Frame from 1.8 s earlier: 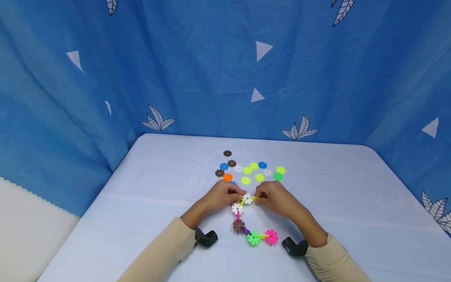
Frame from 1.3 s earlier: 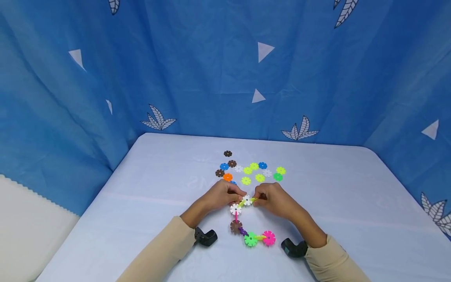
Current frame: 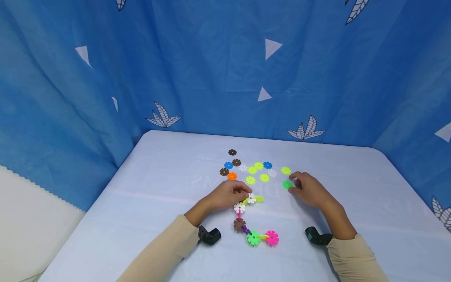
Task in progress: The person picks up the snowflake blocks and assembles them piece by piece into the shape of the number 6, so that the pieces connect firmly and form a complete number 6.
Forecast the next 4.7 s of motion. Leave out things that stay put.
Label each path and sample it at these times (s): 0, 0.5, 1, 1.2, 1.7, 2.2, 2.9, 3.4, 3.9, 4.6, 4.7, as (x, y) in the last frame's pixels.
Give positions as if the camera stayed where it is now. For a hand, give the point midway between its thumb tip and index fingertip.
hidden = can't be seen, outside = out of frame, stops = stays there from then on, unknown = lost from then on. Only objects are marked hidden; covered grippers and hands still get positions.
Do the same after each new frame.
lime snowflake block: (259, 200) (259, 199) (259, 198) (258, 198) (257, 198) (255, 198) (248, 197) (248, 197) (249, 197) (247, 193) (247, 193)
green snowflake block: (288, 185) (275, 195) (267, 199) (265, 199) (263, 199) (263, 199) (255, 196) (255, 197) (256, 197) (253, 191) (253, 191)
blue snowflake block: (237, 182) (237, 182) (237, 182) (237, 182) (237, 182) (237, 182) (237, 182) (238, 184) (260, 191) (273, 197) (270, 194)
left hand: (250, 196) (249, 196) (249, 196) (249, 197) (248, 197) (247, 197) (240, 198) stops
right hand: (290, 188) (277, 195) (269, 199) (268, 200) (266, 200) (265, 196) (252, 185) (241, 188) (264, 196) (275, 199) (273, 197)

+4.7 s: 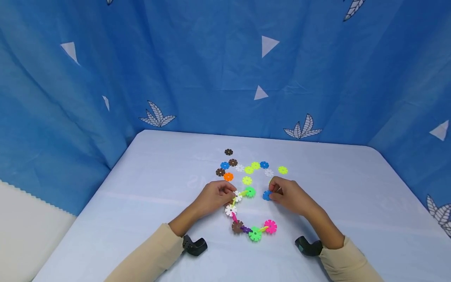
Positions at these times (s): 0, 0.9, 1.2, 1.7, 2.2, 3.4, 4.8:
blue snowflake block: (267, 195) (256, 194) (256, 194) (257, 194) (258, 194) (258, 195) (252, 196)
lime snowflake block: (270, 181) (270, 181) (270, 181) (270, 181) (281, 187) (284, 187) (263, 193)
left hand: (235, 196) (244, 196) stops
right hand: (270, 197) (259, 199) (259, 201) (259, 200) (275, 191) (279, 190) (264, 197)

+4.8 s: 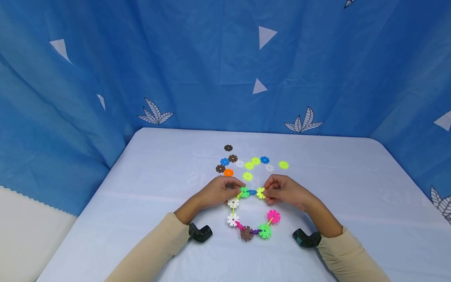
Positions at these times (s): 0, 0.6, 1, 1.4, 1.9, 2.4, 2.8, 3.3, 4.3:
green snowflake block: (244, 193) (244, 192) (242, 191) (242, 190) (242, 189) (241, 189) (241, 190) (241, 191) (235, 197)
blue snowflake block: (252, 192) (251, 192) (250, 188) (249, 188) (250, 187) (248, 185) (246, 186) (247, 187) (241, 191)
lime snowflake block: (261, 193) (258, 193) (257, 188) (256, 187) (257, 187) (255, 184) (252, 183) (253, 184) (247, 188)
translucent white snowflake block: (270, 168) (270, 168) (270, 168) (269, 167) (270, 178) (263, 187) (261, 183) (261, 184) (254, 187)
right hand: (264, 193) (260, 193) (269, 179) (271, 169) (275, 180) (267, 193) (265, 189) (266, 190) (257, 195)

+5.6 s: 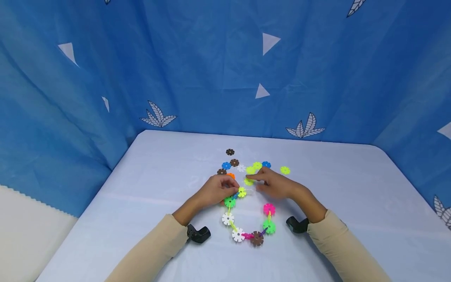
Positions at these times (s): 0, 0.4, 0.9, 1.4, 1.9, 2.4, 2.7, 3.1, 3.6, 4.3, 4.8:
lime snowflake block: (249, 181) (262, 188) (258, 193) (257, 192) (255, 194) (257, 194) (257, 194) (256, 194) (255, 192) (252, 188) (251, 188)
lime snowflake block: (285, 170) (285, 170) (285, 170) (285, 170) (285, 170) (285, 170) (285, 170) (287, 177) (286, 182) (260, 190) (259, 190)
right hand: (252, 185) (261, 191) (260, 192) (259, 192) (257, 195) (264, 186) (287, 174) (288, 179) (288, 185) (265, 195) (264, 194)

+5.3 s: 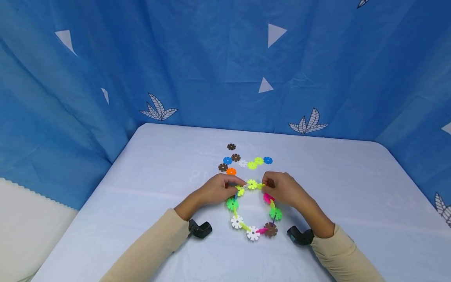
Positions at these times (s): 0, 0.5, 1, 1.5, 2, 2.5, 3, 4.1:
green snowflake block: (233, 204) (233, 207) (231, 209) (231, 213) (231, 216) stops
blue snowflake block: hidden (236, 199) (234, 201) (233, 206) stops
lime snowflake block: (240, 190) (240, 192) (237, 195) (235, 197) stops
lime snowflake block: (252, 185) (252, 186) (250, 187) (247, 189) stops
lime snowflake block: (260, 186) (260, 186) (257, 187) (255, 188) (253, 190) stops
right hand: (263, 192) (263, 193) (257, 194) (256, 195) (255, 197) (255, 196) (266, 197) (260, 191)

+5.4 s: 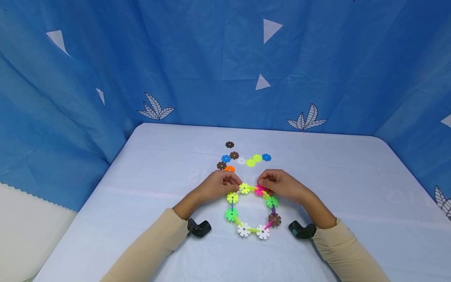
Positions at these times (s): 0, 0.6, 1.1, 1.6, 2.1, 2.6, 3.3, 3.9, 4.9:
blue snowflake block: (266, 157) (266, 157) (266, 157) (266, 157) (270, 165) (269, 175) (250, 184) (249, 187) (246, 185)
right hand: (259, 185) (258, 186) (259, 184) (270, 159) (270, 168) (269, 175) (252, 186) (250, 189) (260, 159)

